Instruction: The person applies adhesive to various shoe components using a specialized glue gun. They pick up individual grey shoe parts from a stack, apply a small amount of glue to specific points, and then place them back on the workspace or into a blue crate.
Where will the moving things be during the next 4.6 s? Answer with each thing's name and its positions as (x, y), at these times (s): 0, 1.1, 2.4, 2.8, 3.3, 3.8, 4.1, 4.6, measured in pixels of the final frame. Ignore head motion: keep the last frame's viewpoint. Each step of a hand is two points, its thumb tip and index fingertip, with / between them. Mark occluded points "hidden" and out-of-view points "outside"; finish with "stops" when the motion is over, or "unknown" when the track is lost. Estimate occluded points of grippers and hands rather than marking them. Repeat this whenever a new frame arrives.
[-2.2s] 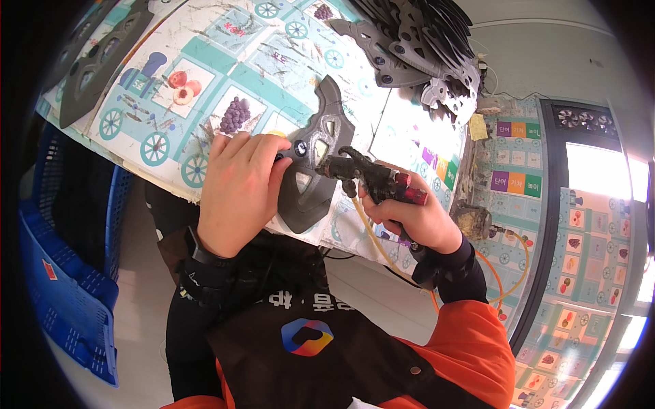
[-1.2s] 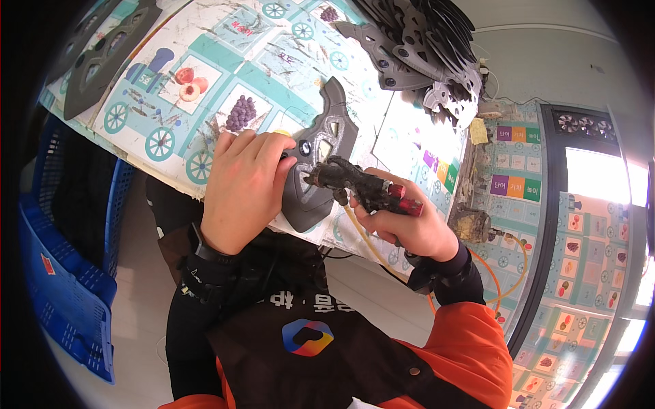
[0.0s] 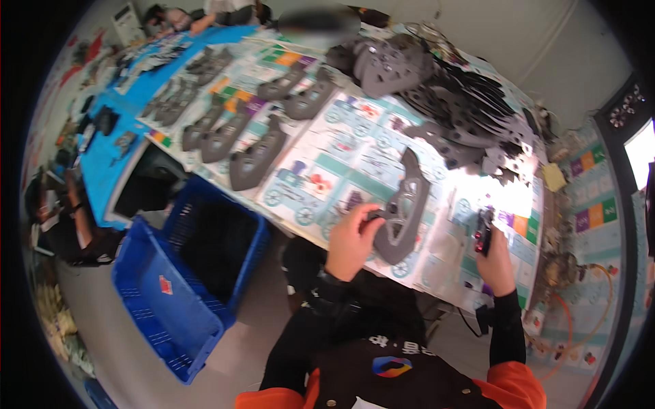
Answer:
black and red glue spray gun: (484, 230) (473, 238) (473, 238) (473, 238) (473, 236) (490, 228) (460, 253) (451, 251)
grey shoe panel with cutouts: (405, 210) (244, 62) (252, 68) (252, 68) (252, 68) (252, 68) (252, 68) hidden
grey shoe panel with cutouts: (446, 145) (446, 145) (448, 147) (428, 150) (429, 236) (423, 221) (416, 218) (410, 218)
left hand: (382, 220)/(376, 208) (217, 62)/(214, 56) (407, 137)/(394, 121) (378, 95)/(378, 98) (383, 221)/(363, 192) (385, 229)/(373, 221) (389, 227)/(385, 212) (392, 228)/(391, 214)
right hand: (484, 252)/(490, 227) (460, 290)/(463, 281) (453, 284)/(458, 279) (456, 284)/(461, 280) (477, 262)/(494, 239) (488, 246)/(486, 227) (467, 276)/(449, 258) (451, 274)/(441, 264)

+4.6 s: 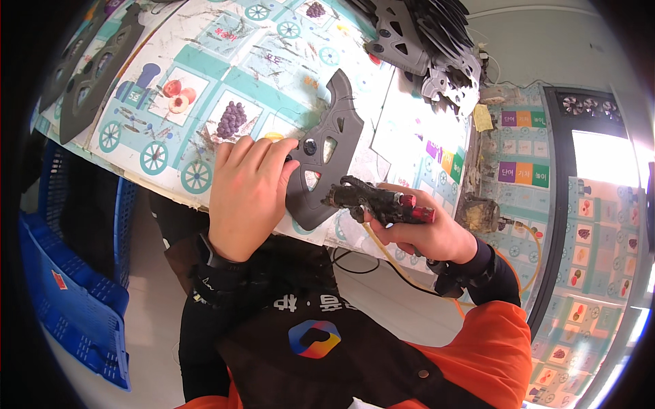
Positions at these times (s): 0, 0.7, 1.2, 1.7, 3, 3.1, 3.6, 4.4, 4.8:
black and red glue spray gun: (383, 202) (382, 201) (390, 188) (398, 175) (406, 145) (405, 142) (397, 136) (396, 152) (388, 156)
right hand: (385, 237)/(368, 219) (380, 232)/(365, 205) (385, 218)/(373, 194) (393, 207)/(385, 193) (399, 178)/(394, 172) (398, 176)/(394, 170) (390, 167)/(383, 158) (387, 185)/(380, 179) (381, 189)/(375, 183)

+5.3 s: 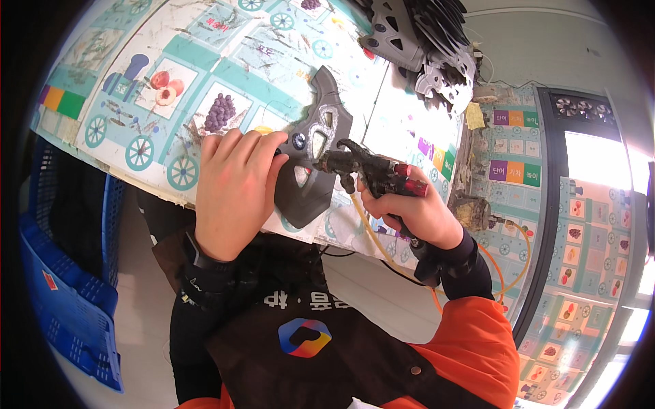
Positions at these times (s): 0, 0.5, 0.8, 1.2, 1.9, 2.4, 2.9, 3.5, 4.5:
black and red glue spray gun: (377, 172) (374, 180) (367, 179) (363, 188) (386, 191) (390, 159) (391, 167) (392, 170) (397, 183)
grey shoe panel with cutouts: (316, 149) (317, 149) (318, 148) (319, 147) (315, 145) (280, 131) (42, 214) hidden hidden
left hand: (279, 158)/(283, 136) (280, 158)/(283, 136) (282, 157)/(285, 136) (282, 156)/(284, 136) (280, 154)/(282, 132) (240, 147)/(225, 112) (45, 265)/(39, 250) unknown
right hand: (371, 206)/(361, 189) (368, 213)/(358, 193) (362, 212)/(352, 190) (357, 221)/(344, 191) (383, 231)/(368, 196) (392, 182)/(402, 153) (379, 212)/(390, 197) (377, 201)/(393, 191) (390, 218)/(397, 206)

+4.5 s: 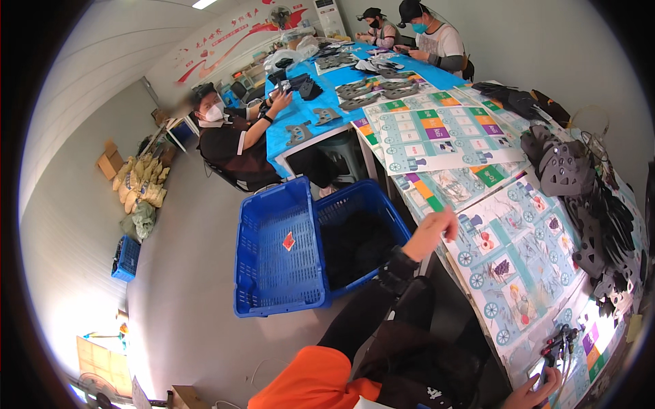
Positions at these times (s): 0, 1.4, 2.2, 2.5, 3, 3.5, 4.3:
left hand: (448, 206)/(450, 236) (509, 249)/(494, 271) (509, 248)/(495, 269) (512, 251)/(499, 262) (507, 261)/(494, 270) stops
right hand: (542, 370)/(550, 367) (538, 360)/(539, 357) (537, 359)/(535, 357) (537, 356)/(532, 356) (533, 342)/(531, 343) (511, 322)/(512, 323) (509, 323)/(510, 325)

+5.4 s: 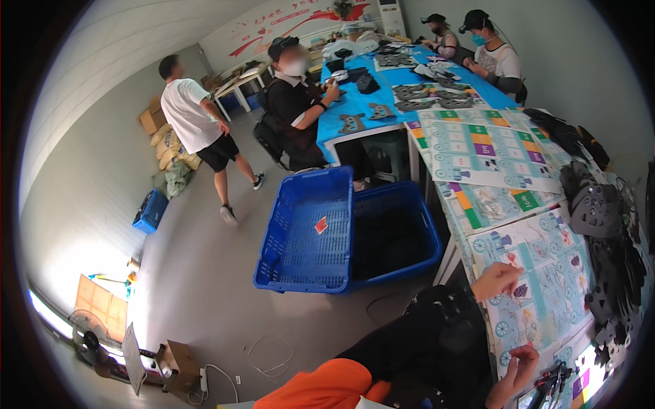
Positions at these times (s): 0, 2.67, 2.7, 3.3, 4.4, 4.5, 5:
grey shoe panel with cutouts: hidden (589, 225) (593, 227) (561, 276) (530, 355) (526, 361) (492, 354)
left hand: (520, 270)/(511, 292) (574, 226)/(573, 223) (577, 235)/(577, 233) (532, 262)/(545, 246) (512, 326)/(525, 315) (504, 334)/(517, 320) (471, 291)/(484, 270)
right hand: (517, 357)/(520, 350) (511, 393)/(509, 397) (512, 395)/(510, 399) (513, 389)/(514, 392) (516, 392)/(521, 388) (518, 388)/(524, 382) (497, 368)/(502, 366)

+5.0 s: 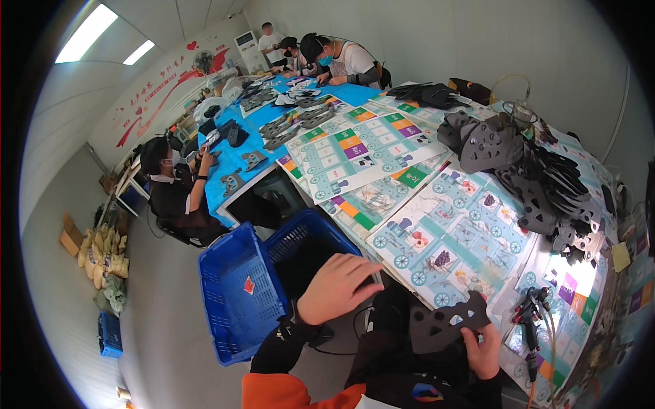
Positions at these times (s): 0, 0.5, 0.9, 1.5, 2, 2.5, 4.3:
grey shoe panel with cutouts: (447, 323) (451, 316) (464, 281) (467, 274) stops
left hand: (380, 289)/(382, 267) (411, 307)/(421, 277) (449, 281)/(448, 270) (453, 276)/(451, 268) stops
right hand: (460, 331)/(465, 327) (468, 322)/(471, 317) (481, 316)/(487, 307) (485, 323)/(486, 319) stops

